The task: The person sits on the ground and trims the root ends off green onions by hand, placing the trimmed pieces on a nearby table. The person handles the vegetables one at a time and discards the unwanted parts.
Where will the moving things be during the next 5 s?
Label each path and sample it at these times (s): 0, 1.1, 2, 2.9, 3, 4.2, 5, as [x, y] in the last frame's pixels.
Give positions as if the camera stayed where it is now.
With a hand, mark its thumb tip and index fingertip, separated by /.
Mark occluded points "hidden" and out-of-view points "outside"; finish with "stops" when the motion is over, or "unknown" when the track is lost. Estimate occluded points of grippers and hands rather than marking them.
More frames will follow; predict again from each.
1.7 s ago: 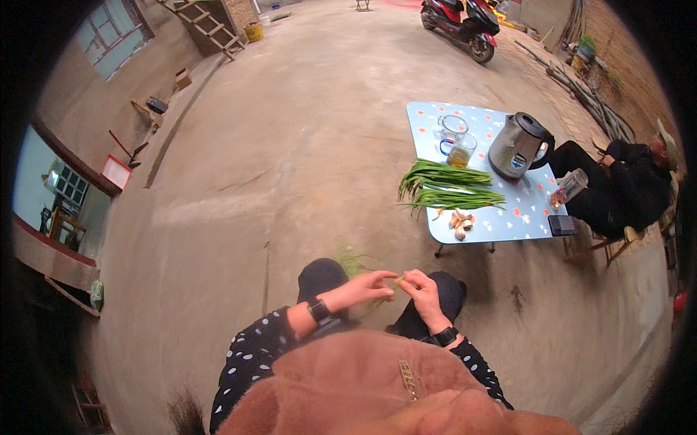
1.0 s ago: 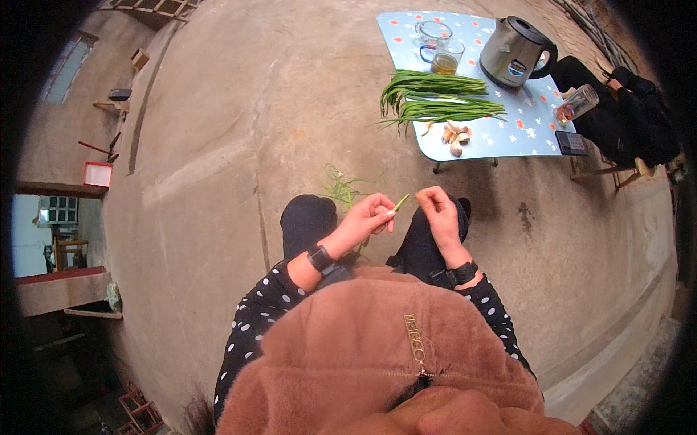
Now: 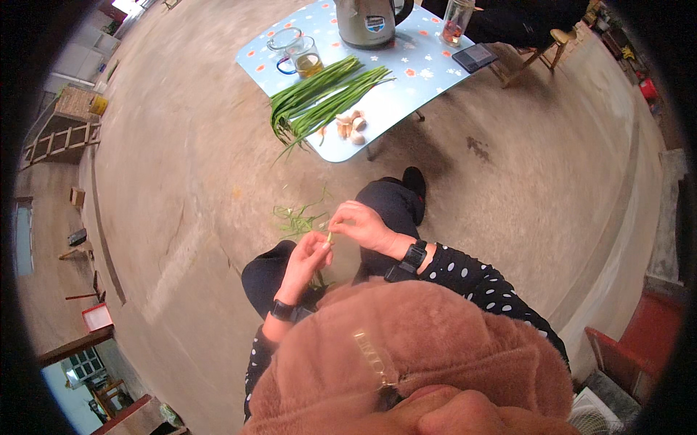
single green onion stalk: [329, 238] [315, 231] [318, 230] [310, 229] [309, 228] [327, 264] [334, 253]
left hand: [327, 243]/[329, 243] [313, 239]/[316, 239] [316, 237]/[320, 239] [310, 233]/[317, 230] [309, 233]/[317, 229] [322, 268]/[333, 266] [331, 262]/[339, 268]
right hand: [335, 227]/[335, 227] [430, 221]/[425, 213] [425, 203]/[424, 200] [404, 188]/[393, 192] [403, 188]/[392, 190] [342, 235]/[337, 236] [342, 235]/[343, 236]

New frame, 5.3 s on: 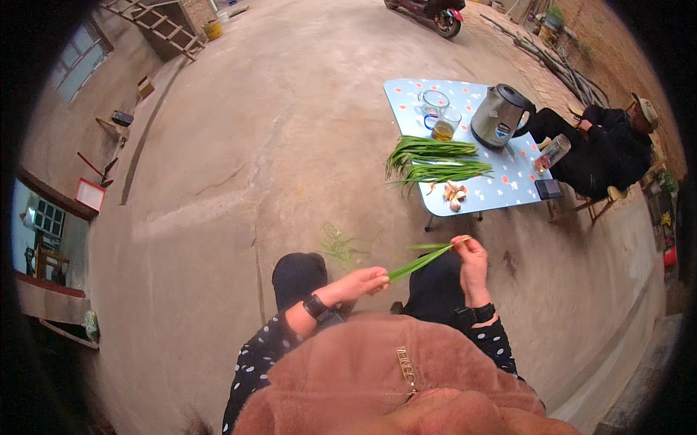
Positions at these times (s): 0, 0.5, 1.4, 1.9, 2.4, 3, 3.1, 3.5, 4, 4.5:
single green onion stalk: [419, 262] [461, 232] [407, 264] [404, 267] [400, 271] [380, 259] [382, 264] [388, 268] [386, 267] [389, 279]
left hand: [388, 279]/[386, 288] [337, 258]/[333, 268] [399, 267]/[397, 259] [391, 267]/[392, 264] [386, 272]/[390, 269] [373, 262]/[367, 257] [374, 265]/[369, 259] [378, 270]/[372, 264] [380, 270]/[374, 266] [398, 268]/[401, 272]
right hand: [457, 241]/[452, 242] [514, 239]/[511, 235] [415, 270]/[418, 264] [412, 277]/[416, 270] [414, 279]/[418, 274] [423, 273]/[421, 273] [422, 274]/[421, 274] [407, 277]/[407, 272] [422, 264]/[420, 268] [411, 268]/[405, 259]

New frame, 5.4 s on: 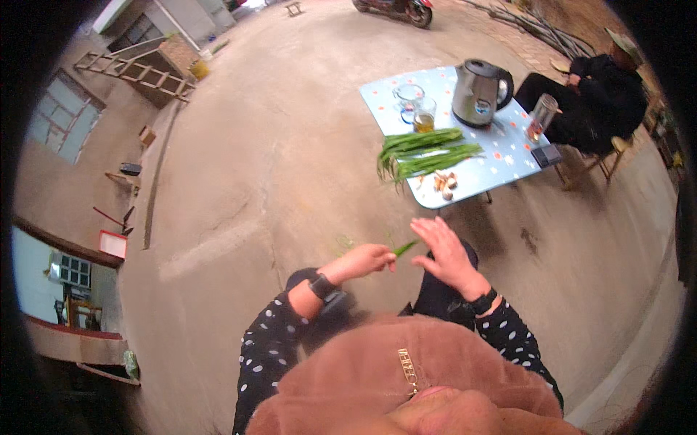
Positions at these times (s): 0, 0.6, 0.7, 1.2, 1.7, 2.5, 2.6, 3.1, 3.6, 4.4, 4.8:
single green onion stalk: [402, 250] [438, 231] [439, 220] [404, 244] [418, 246] [420, 250] [420, 251] [424, 251] [427, 211] hidden hidden
thick bunch of green onions: [419, 144] [419, 144] [419, 144] [419, 144] [423, 141] [408, 132] [407, 130] [424, 153] [398, 154] [367, 257] [310, 291]
thin bunch of green onions: [435, 162] [435, 162] [435, 162] [435, 162] [435, 162] [435, 162] [435, 162] [441, 155] [415, 151] [389, 244] [399, 251]
left hand: [396, 254]/[392, 267] [414, 236]/[410, 253] [426, 225]/[424, 238] [426, 143]/[432, 126] [436, 140]/[437, 126] [430, 130]/[428, 122] [433, 133]/[431, 119] [445, 158]/[437, 148] [426, 148]/[418, 146] [389, 260]/[382, 258] [322, 263]/[322, 256]
right hand: [420, 258]/[420, 226] [469, 233]/[454, 224] [472, 203]/[460, 211] [394, 204]/[400, 215] [400, 206]/[403, 218] [404, 208]/[405, 219] [405, 209]/[405, 219] [407, 209]/[410, 220] [418, 204]/[420, 223] [403, 220]/[388, 230] [421, 210]/[413, 224]

